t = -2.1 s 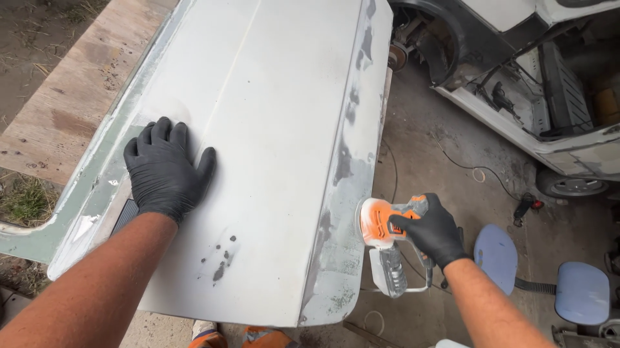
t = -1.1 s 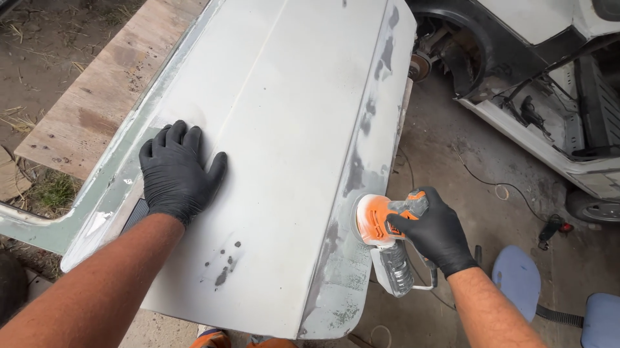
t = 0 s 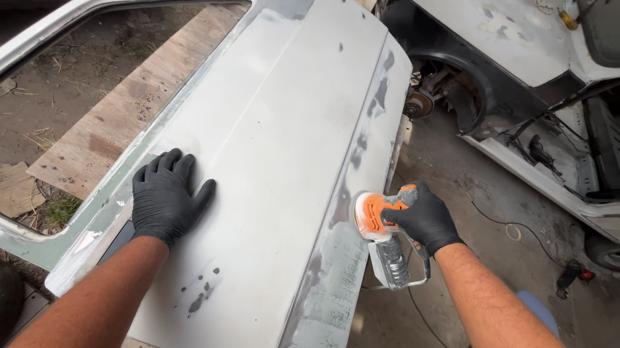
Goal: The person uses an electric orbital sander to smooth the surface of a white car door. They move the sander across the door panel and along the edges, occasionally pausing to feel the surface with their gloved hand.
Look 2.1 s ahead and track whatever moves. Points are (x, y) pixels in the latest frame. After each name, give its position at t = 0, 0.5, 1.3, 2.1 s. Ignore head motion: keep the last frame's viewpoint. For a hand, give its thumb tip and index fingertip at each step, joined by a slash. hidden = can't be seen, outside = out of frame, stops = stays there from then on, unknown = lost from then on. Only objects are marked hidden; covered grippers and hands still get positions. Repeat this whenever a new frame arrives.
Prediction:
orange and gray orbital sander: (384, 219) (382, 221) (388, 223) (372, 211)
right hand: (377, 215)/(403, 195) (376, 217)/(401, 195) (381, 214)/(413, 198) (360, 202)/(400, 181)

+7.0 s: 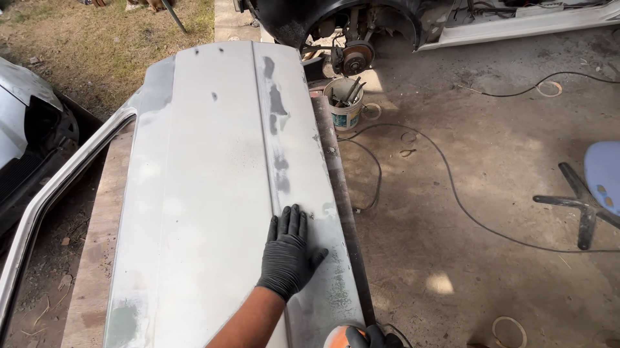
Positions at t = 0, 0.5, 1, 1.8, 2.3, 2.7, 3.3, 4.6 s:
orange and gray orbital sander: hidden hidden (358, 341) outside outside outside outside outside
left hand: (328, 248)/(308, 211) (343, 236)/(349, 223) (218, 287)/(290, 256) outside outside outside outside outside

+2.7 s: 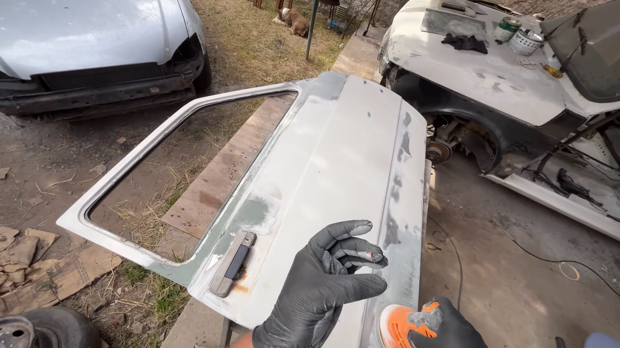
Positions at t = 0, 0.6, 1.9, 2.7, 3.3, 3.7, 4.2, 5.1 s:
orange and gray orbital sander: (408, 328) (411, 326) (410, 326) (416, 335) (405, 330) (403, 333) (419, 319) (409, 339)
left hand: (381, 287)/(366, 228) (355, 253)/(354, 222) (318, 243)/(349, 212) (311, 223)/(300, 203) (307, 203)/(288, 184) (313, 201)/(295, 178) stops
right hand: (412, 336)/(427, 310) (415, 333)/(431, 309) (413, 333)/(429, 310) (423, 338)/(431, 319) (407, 336)/(421, 318) (406, 337)/(425, 321) (418, 322)/(438, 312) (416, 344)/(432, 328)

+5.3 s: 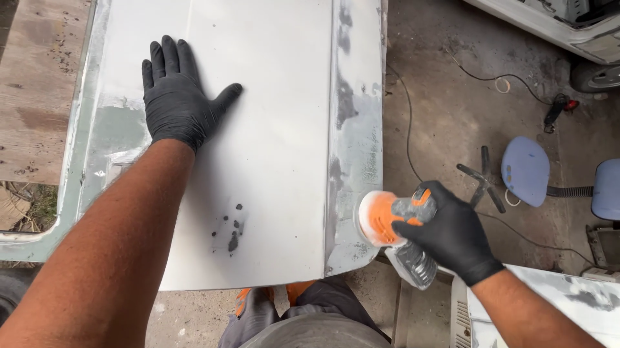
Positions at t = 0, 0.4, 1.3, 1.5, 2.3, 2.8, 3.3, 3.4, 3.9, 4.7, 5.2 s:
orange and gray orbital sander: (396, 222) (388, 231) (394, 226) (374, 248) (396, 230) (386, 252) (401, 227) (406, 224) (394, 230) (407, 217) (393, 232)
right hand: (403, 228)/(416, 206) (388, 244)/(405, 212) (400, 238)/(415, 210) (384, 256)/(400, 228) (399, 243)/(416, 215) (390, 266)/(409, 232) (406, 240)/(423, 210) (406, 234)/(423, 209) (401, 237)/(419, 211) (407, 223)/(426, 198) (401, 237)/(420, 211)

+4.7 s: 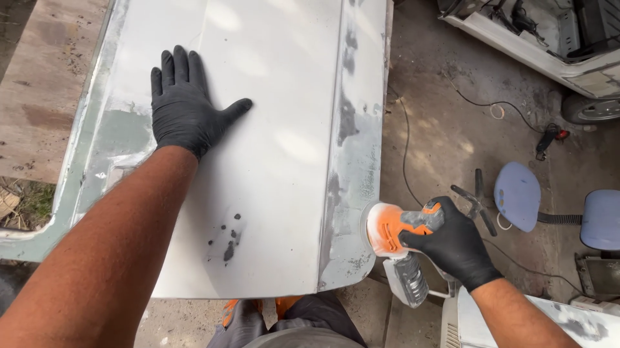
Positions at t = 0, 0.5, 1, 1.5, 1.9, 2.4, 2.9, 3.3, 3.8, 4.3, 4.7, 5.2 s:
orange and gray orbital sander: (402, 234) (388, 248) (402, 227) (372, 244) (377, 235) (375, 233) (375, 227) (381, 227) (373, 230) (369, 236) (367, 238) (369, 262)
right hand: (402, 240)/(422, 216) (396, 253)/(415, 229) (404, 233)/(423, 209) (381, 248)/(401, 224) (378, 241)/(397, 219) (376, 241)/(396, 218) (378, 235)/(396, 212) (381, 239)/(398, 213) (378, 240)/(393, 217) (374, 251)/(389, 224) (373, 258)/(389, 232) (376, 278)/(392, 241)

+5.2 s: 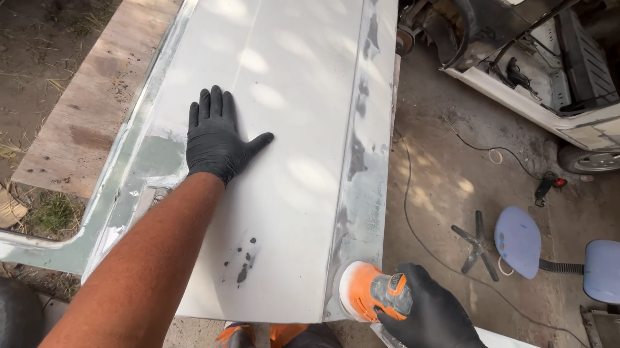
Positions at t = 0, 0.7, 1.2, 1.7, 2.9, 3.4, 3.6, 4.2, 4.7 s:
orange and gray orbital sander: (376, 295) (372, 284) (378, 265) (386, 248) (379, 264) (400, 250) (384, 271) (401, 261) (401, 269)
right hand: (382, 311)/(398, 275) (383, 305)/(395, 271) (382, 277)/(399, 253) (385, 256)/(402, 231) (386, 271)/(402, 247) (402, 256)/(420, 231) (390, 284)/(407, 258) (404, 269)/(422, 245) (406, 272)/(423, 249)

